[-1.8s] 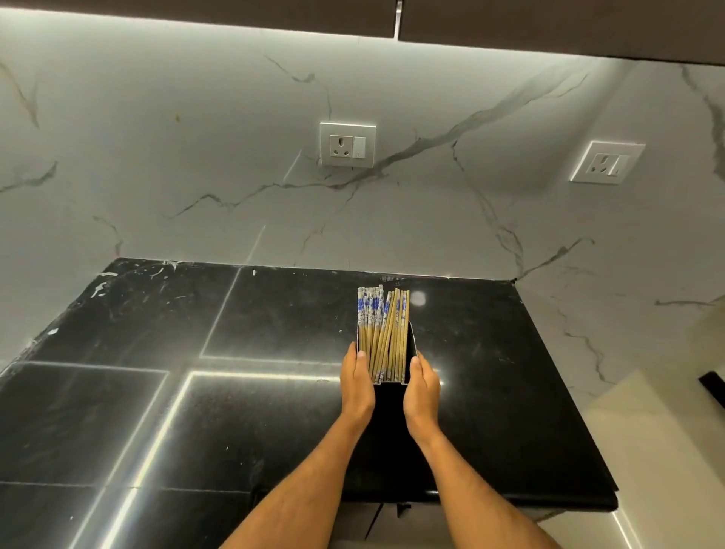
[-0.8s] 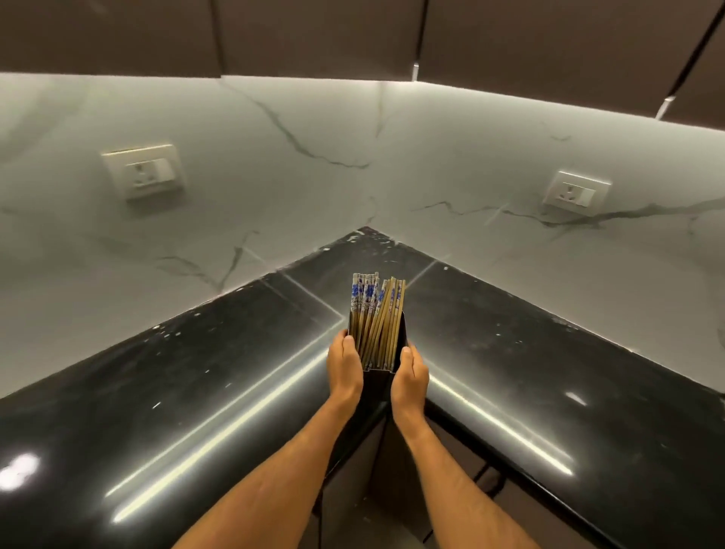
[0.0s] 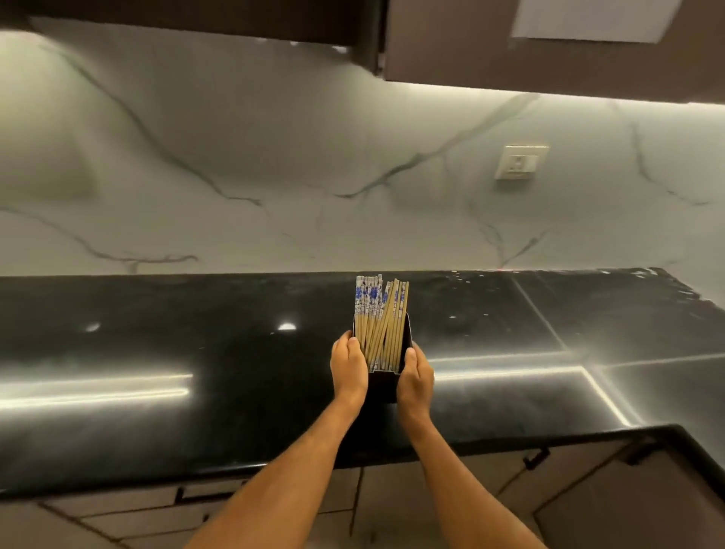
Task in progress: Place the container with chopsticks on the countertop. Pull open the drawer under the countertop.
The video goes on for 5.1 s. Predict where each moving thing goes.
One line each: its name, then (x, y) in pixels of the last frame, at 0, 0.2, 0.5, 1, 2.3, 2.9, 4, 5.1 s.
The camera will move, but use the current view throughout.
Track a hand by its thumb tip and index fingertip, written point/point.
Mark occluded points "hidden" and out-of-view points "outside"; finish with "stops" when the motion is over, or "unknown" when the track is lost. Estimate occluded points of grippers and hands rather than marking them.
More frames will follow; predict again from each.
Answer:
black chopstick container: (382, 364) (291, 369) (204, 370) (195, 361) stops
drawer with black handle: (215, 495) (215, 495) (215, 495) (215, 495) (215, 495) (228, 494) outside (264, 515)
left hand: (352, 337)/(359, 333) (256, 344)/(272, 339) (167, 348)/(181, 341) (160, 340)/(168, 333) outside/(149, 515) (199, 516)/(210, 484) outside outside
right hand: (412, 352)/(393, 348) (318, 355)/(302, 351) (227, 354)/(212, 349) (215, 341)/(204, 339) outside/(214, 512) (203, 514)/(206, 502) outside outside

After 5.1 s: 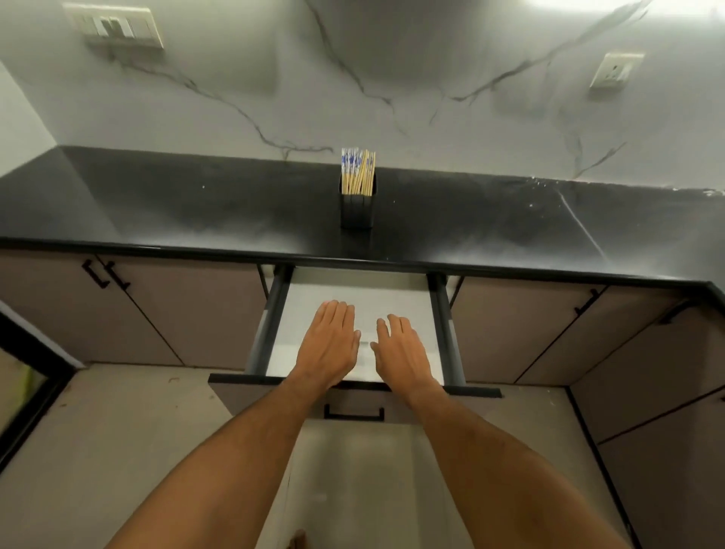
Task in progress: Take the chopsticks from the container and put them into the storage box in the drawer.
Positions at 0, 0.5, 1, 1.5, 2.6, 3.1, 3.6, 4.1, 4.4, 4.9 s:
bunch of wooden chopsticks: hidden hidden hidden hidden hidden hidden (359, 170) (365, 136) (366, 140) (354, 145)
single wooden chopstick: hidden hidden hidden hidden hidden hidden hidden hidden (371, 143) (392, 113)
left hand: (357, 330)/(349, 309) (351, 220)/(341, 196) (337, 166)/(331, 151) (354, 172)/(348, 166) (347, 163)/(348, 172) (352, 175)/(347, 173) (352, 170)/(346, 163) (367, 134)/(373, 139) (367, 143)/(373, 146) (359, 146)/(362, 149)
right hand: (373, 345)/(382, 322) (369, 231)/(384, 205) (353, 170)/(360, 158) (353, 163)/(354, 163) (347, 172)/(352, 171) (350, 175)/(354, 172) (350, 170)/(354, 167) (364, 114)/(365, 113) (370, 116)/(367, 122) (398, 89)/(396, 100)

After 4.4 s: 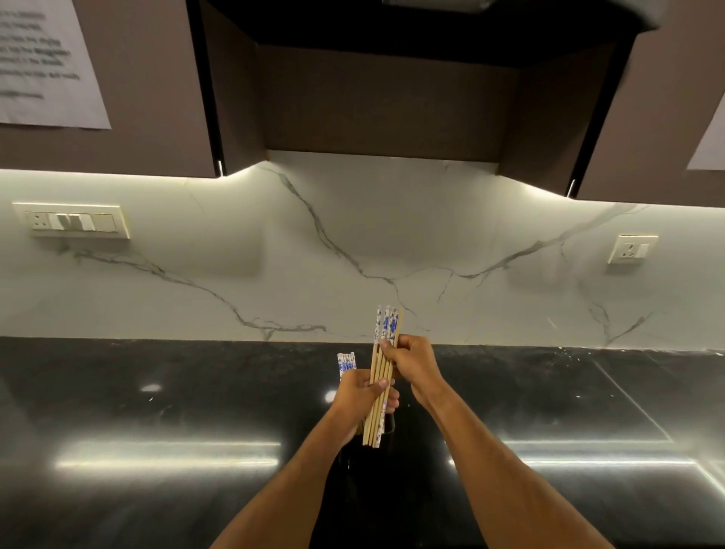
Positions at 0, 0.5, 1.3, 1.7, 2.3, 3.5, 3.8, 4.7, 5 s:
bunch of wooden chopsticks: (381, 376) (364, 380) (363, 353) (357, 350) (370, 364) (394, 455) (390, 514) outside outside
single wooden chopstick: (389, 379) (420, 351) (373, 344) hidden hidden hidden hidden hidden hidden
left hand: (384, 381)/(391, 382) (372, 385)/(375, 385) (371, 351)/(380, 345) (362, 348)/(369, 343) (374, 370)/(380, 367) (390, 470)/(393, 476) (379, 532)/(384, 516) outside outside
right hand: (384, 342)/(380, 349) (425, 320)/(424, 333) (390, 362)/(389, 351) (391, 381)/(384, 380) (420, 363)/(414, 367) (422, 424)/(432, 390) (413, 530)/(401, 515) outside outside

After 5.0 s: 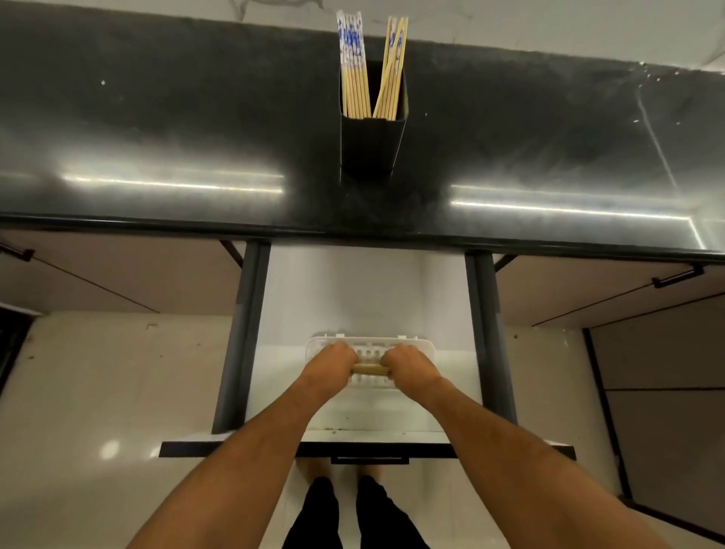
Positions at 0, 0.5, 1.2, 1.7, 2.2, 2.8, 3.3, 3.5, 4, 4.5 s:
left hand: (344, 366)/(350, 370) (345, 374)/(354, 372) (342, 363)/(350, 357) (289, 359)/(295, 363) (297, 359)/(303, 365) (341, 277)/(331, 262) (355, 116)/(353, 101) (357, 79)/(361, 75) (350, 44)/(350, 54) (352, 55)/(350, 58)
right hand: (395, 368)/(387, 369) (395, 370)/(387, 372) (405, 365)/(391, 363) (446, 337)/(435, 355) (440, 337)/(431, 353) (406, 281)/(425, 260) (385, 129)/(401, 110) (387, 78)/(394, 73) (378, 57)/(387, 52) (366, 55)/(383, 40)

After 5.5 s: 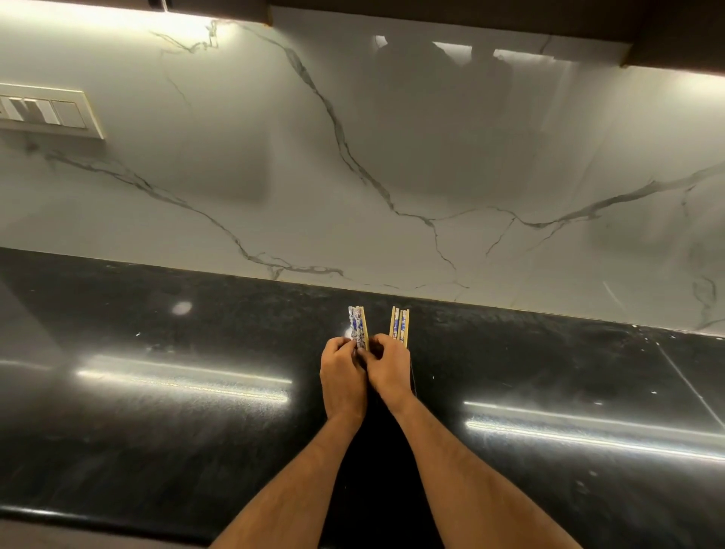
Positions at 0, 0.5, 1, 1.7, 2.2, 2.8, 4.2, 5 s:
bunch of wooden chopsticks: hidden (372, 346) (393, 320) (373, 394) (309, 373) (328, 352) (366, 462) (362, 546)
single wooden chopstick: hidden hidden hidden (389, 390) (451, 285) (351, 345) hidden hidden
left hand: (358, 348)/(359, 347) (358, 350)/(355, 348) (376, 319)/(388, 320) (375, 400)/(391, 409) (317, 376)/(339, 375) (347, 345)/(367, 345) (368, 480)/(386, 472) outside/(348, 547)
right hand: (364, 351)/(365, 342) (363, 350)/(366, 344) (391, 291)/(384, 287) (407, 336)/(401, 342) (468, 327)/(468, 323) (370, 404)/(362, 393) (392, 385)/(431, 317) (380, 532)/(376, 468)

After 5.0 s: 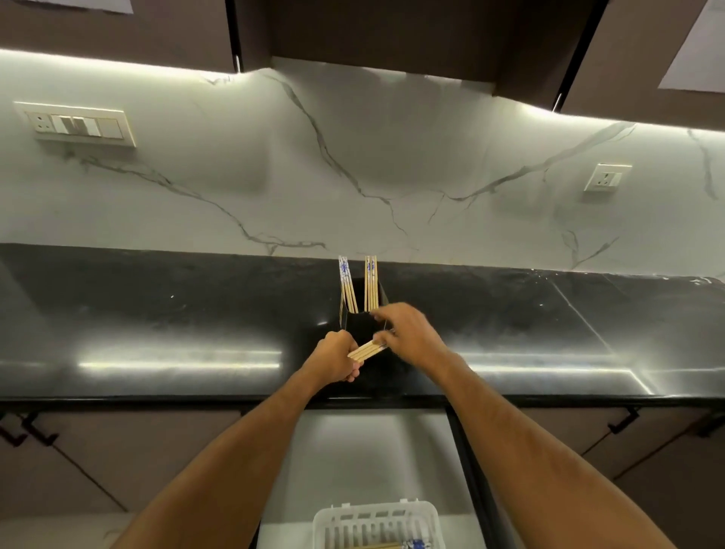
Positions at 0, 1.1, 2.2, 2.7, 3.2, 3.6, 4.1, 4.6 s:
bunch of wooden chopsticks: (368, 350) (380, 525) (376, 536) stops
left hand: (358, 362)/(359, 362) (354, 532)/(358, 530) (358, 542)/(357, 516) (352, 526)/(355, 512) (301, 526)/(310, 538) (307, 527)/(316, 538) (308, 524)/(318, 536) (334, 440)/(326, 433)
right hand: (377, 335)/(372, 309) (406, 525)/(399, 529) (397, 543)/(391, 527) (408, 512)/(404, 506) (441, 496)/(435, 514) (435, 495)/(431, 514) (430, 494)/(429, 515) (409, 441)/(418, 434)

